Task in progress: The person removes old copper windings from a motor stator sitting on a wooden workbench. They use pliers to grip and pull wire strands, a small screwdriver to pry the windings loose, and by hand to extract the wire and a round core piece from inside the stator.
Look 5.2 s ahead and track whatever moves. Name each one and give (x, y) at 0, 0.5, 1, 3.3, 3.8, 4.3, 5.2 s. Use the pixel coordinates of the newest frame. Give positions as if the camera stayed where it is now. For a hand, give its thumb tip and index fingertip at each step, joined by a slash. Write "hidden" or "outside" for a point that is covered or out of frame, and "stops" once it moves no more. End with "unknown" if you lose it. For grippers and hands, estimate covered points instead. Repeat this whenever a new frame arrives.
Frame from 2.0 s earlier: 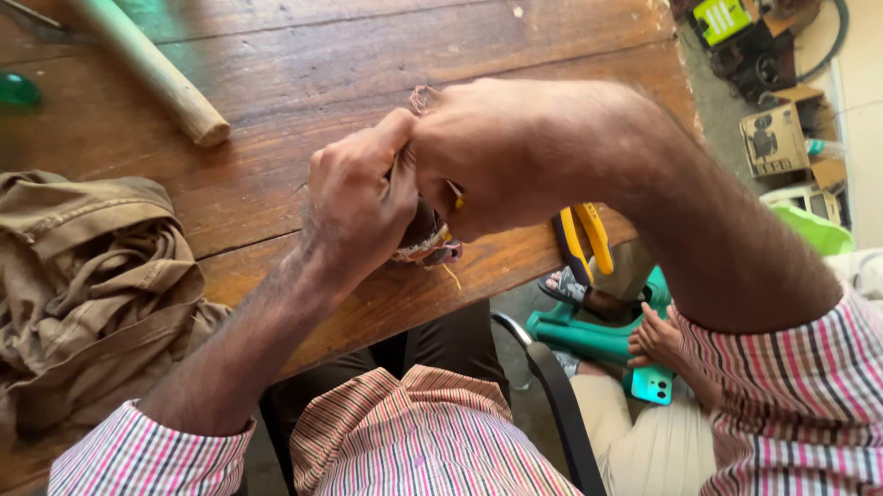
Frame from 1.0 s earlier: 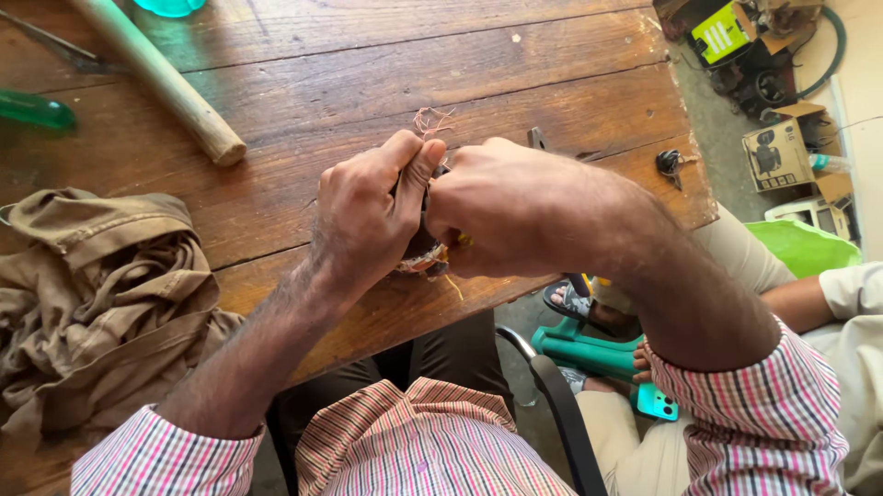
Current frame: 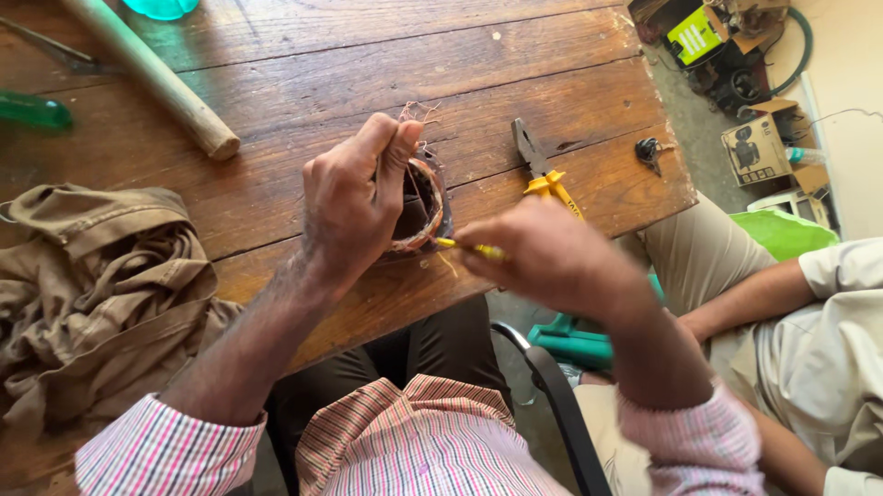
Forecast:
small yellow screwdriver: (472, 248) (456, 232) (475, 236) (467, 239) (426, 218) (476, 233) (479, 243)
thin pinkish winding strand: (417, 189) (416, 187) (415, 186) hidden hidden (410, 227) (330, 207)
left hand: (415, 129)/(402, 151) (404, 118)/(401, 149) (406, 110)/(396, 148) unknown
right hand: (455, 256)/(457, 245) (476, 236)/(496, 232) (471, 258)/(471, 249) (415, 267)/(438, 161) (379, 274)/(402, 150) (471, 247)/(466, 214) (456, 255)/(451, 236)

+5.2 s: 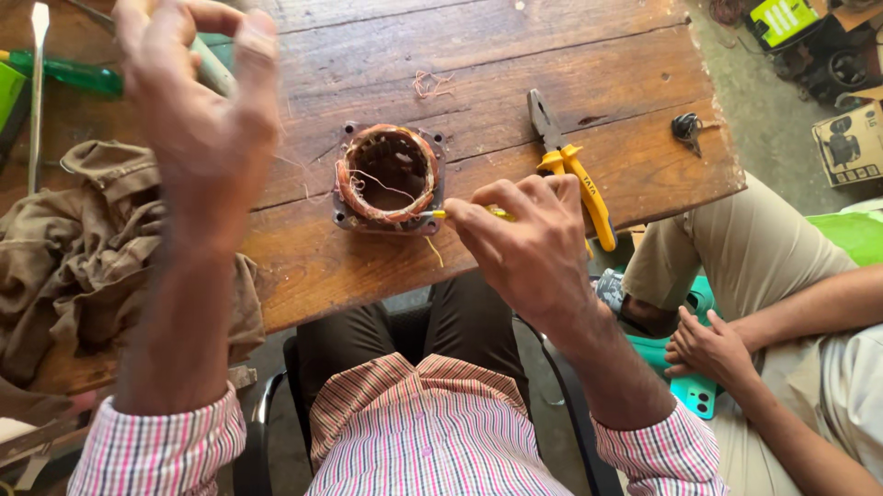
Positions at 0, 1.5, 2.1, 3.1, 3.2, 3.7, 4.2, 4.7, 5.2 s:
motor stator with copper windings: (389, 178) (389, 178) (396, 174) (385, 173) (385, 173) (388, 185) (392, 181) (390, 171) (364, 167)
small yellow screwdriver: (476, 214) (449, 274) (468, 188) (414, 141) (360, 131) (331, 135) (381, 90) (471, 64) (412, 133)
thin pinkish winding strand: (331, 171) (292, 191) hidden (402, 232) (405, 234) (383, 263) (353, 184) (372, 172) (340, 145)
left hand: (283, 32)/(268, 45) (442, 108)/(400, 108) (404, 163)/(378, 176) (437, 279)/(432, 287) (452, 293)/(442, 296) (435, 345)/(429, 340) (325, 41)/(340, 91) (434, 19)/(422, 29) (255, 94)/(232, 92)
right hand: (452, 225)/(448, 205) (428, 295)/(444, 268) (422, 174)/(449, 101) (395, 120)/(408, 79) (333, 120)/(353, 63) (300, 129)/(363, 148) (344, 77)/(352, 93) (431, 56)/(409, 53) (360, 140)/(354, 136)

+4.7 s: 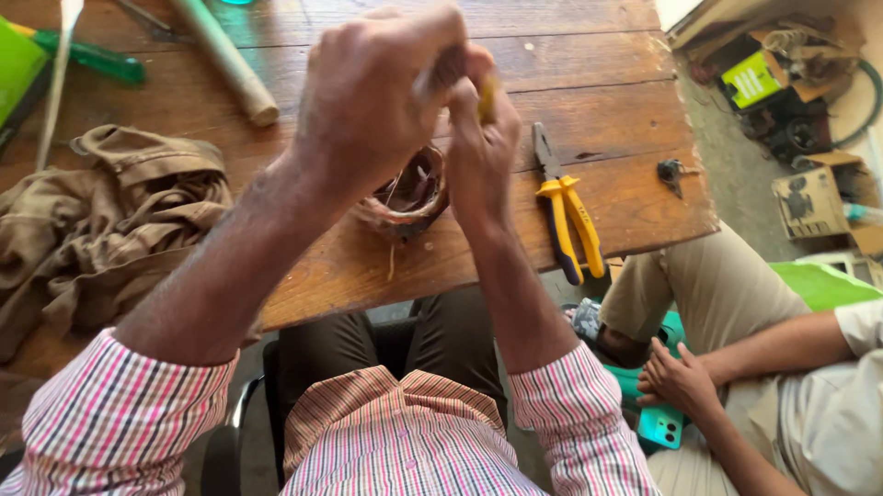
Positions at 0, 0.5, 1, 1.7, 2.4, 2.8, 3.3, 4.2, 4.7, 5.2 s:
motor stator with copper windings: (402, 186) (383, 180) (383, 183) (384, 184) (386, 173) (386, 173) (384, 176) (418, 168) stops
small yellow screwdriver: (487, 96) (431, 154) (389, 149) (414, 91) (494, 204) (456, 168) (416, 134) (518, 122) (733, 274) (474, 237)
thin pinkish winding strand: (396, 186) (362, 159) (366, 153) (370, 162) (333, 143) (358, 158) (385, 173) (457, 154) (478, 199) (466, 163)
left hand: (465, 55)/(450, 62) (286, 102)/(261, 98) (308, 138)/(264, 42) (428, 219)/(354, 130) (359, 184)/(307, 138) (276, 103)/(268, 54) (396, 226)/(371, 121) (425, 231)/(411, 197) (448, 224)/(414, 207) (448, 227)/(426, 200)
right hand: (451, 85)/(430, 80) (383, 155)/(373, 151) (355, 156)/(360, 149) (377, 103)/(372, 111) (464, 193)/(448, 197) (410, 168)/(400, 155) (381, 138)/(391, 134) (480, 142)/(495, 105) (624, 241)/(625, 220) (471, 247)/(471, 225)

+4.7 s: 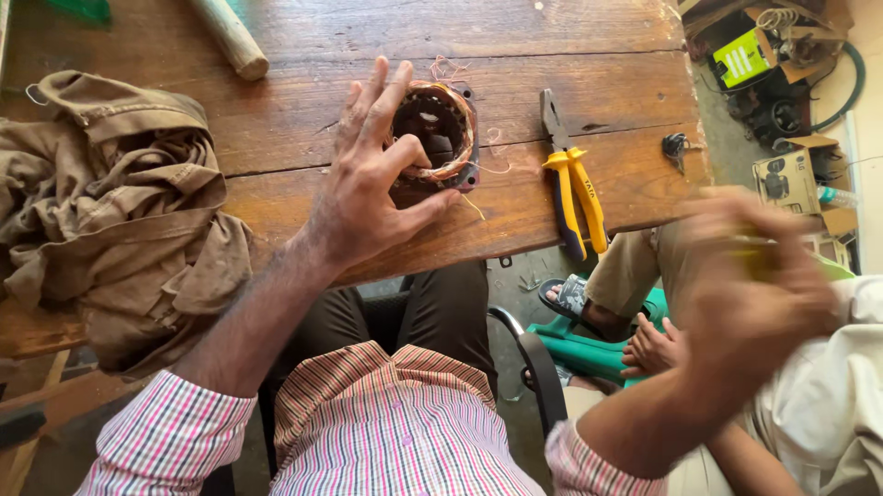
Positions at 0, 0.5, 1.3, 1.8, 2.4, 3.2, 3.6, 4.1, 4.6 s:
motor stator with copper windings: (429, 134) (428, 134) (427, 134) (430, 136) (427, 138) (428, 141) (427, 141) (434, 142) (441, 156)
small yellow screwdriver: (752, 252) (484, 209) (466, 197) (489, 191) (476, 201) (498, 204) (508, 203) (468, 190) (484, 189)
thin pinkish winding strand: (497, 168) (485, 129) (485, 129) (485, 129) (485, 129) (485, 129) (491, 144) hidden hidden
left hand: (452, 195)/(416, 177) (454, 198)/(430, 169) (458, 205)/(433, 170) (451, 207)/(432, 158) (446, 200)/(433, 160) (438, 183)/(437, 173) (443, 182)/(437, 174) (429, 128)/(424, 135) (464, 141)/(477, 135)
right hand: (640, 216)/(643, 194) (479, 220)/(481, 196) (475, 218)/(464, 190) (478, 201)/(467, 192) (438, 207)/(462, 205) (479, 207)/(498, 201) (490, 205)/(498, 206) (426, 190)/(489, 98) (434, 198)/(489, 114)

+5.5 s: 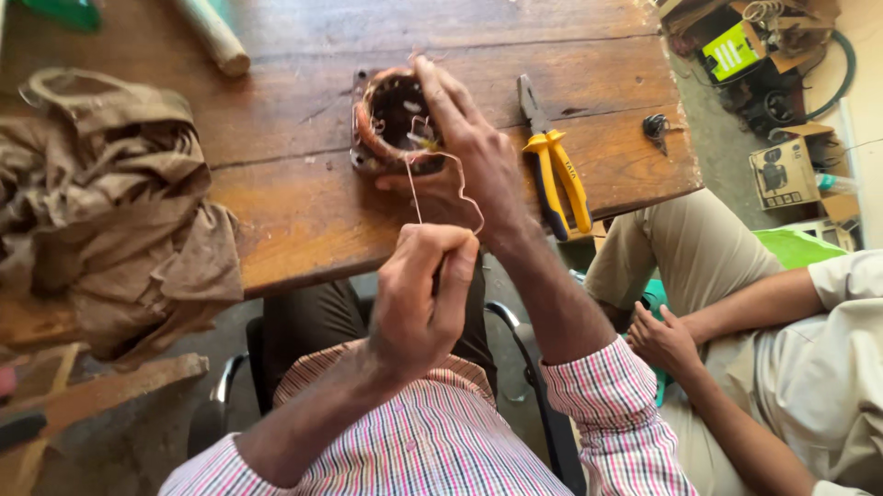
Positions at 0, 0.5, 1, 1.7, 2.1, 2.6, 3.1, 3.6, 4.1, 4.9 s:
small yellow screwdriver: (429, 143) (432, 151) (428, 151) (534, 234) (442, 206) (422, 200) (434, 217) (431, 202) (447, 198) (441, 201)
thin pinkish winding strand: (441, 200) (414, 158) (393, 125) (455, 104) stops
left hand: (448, 229)/(448, 230) (362, 153)/(362, 157) (452, 9)/(447, 16) (391, 184)/(381, 128) (393, 153)/(387, 140) (393, 144)/(398, 121) (406, 149)/(400, 122) (405, 144)/(400, 113) stops
right hand: (386, 183)/(422, 60) (386, 196)/(418, 61) (382, 197)/(416, 74) (494, 218)/(490, 184) (434, 216)/(438, 183) (419, 230)/(409, 186) (451, 255)/(420, 188) (434, 225)/(421, 179) (445, 217)/(438, 177) (435, 222)/(429, 184)

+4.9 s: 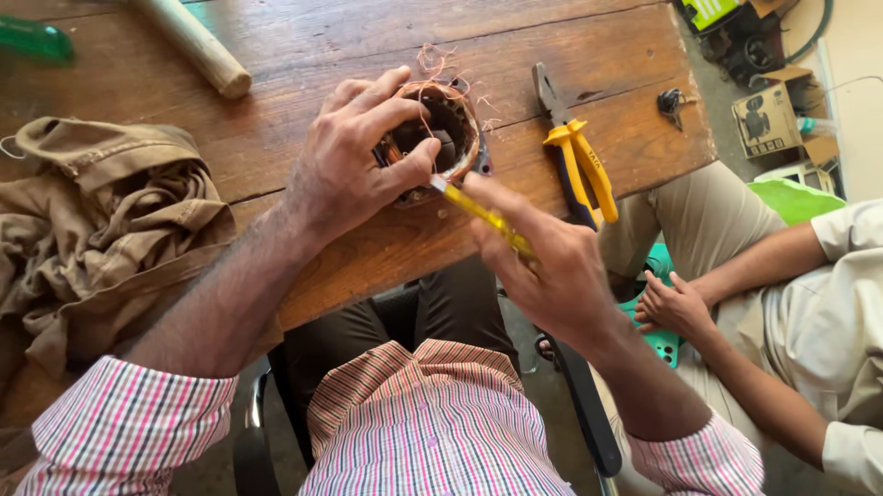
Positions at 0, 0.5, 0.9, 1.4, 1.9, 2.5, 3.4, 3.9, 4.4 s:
small yellow screwdriver: (483, 214) (492, 202) (502, 178) (486, 181) (475, 191) (463, 202) (418, 215) (461, 227) (454, 234)
left hand: (428, 152)/(415, 113) (429, 155)/(417, 117) (435, 154)/(418, 119) (429, 156)/(414, 116) (429, 152)/(414, 113) (427, 152)/(414, 120) (427, 152)/(409, 119) (431, 162)/(423, 140) (436, 162)/(425, 158)
right hand: (478, 235)/(470, 196) (483, 207)/(482, 182) (480, 193)/(476, 169) (445, 186)/(474, 173) (445, 224)/(461, 211) (444, 202)/(463, 183) (422, 220)/(442, 190) (439, 223)/(453, 200) (435, 206)/(443, 185)

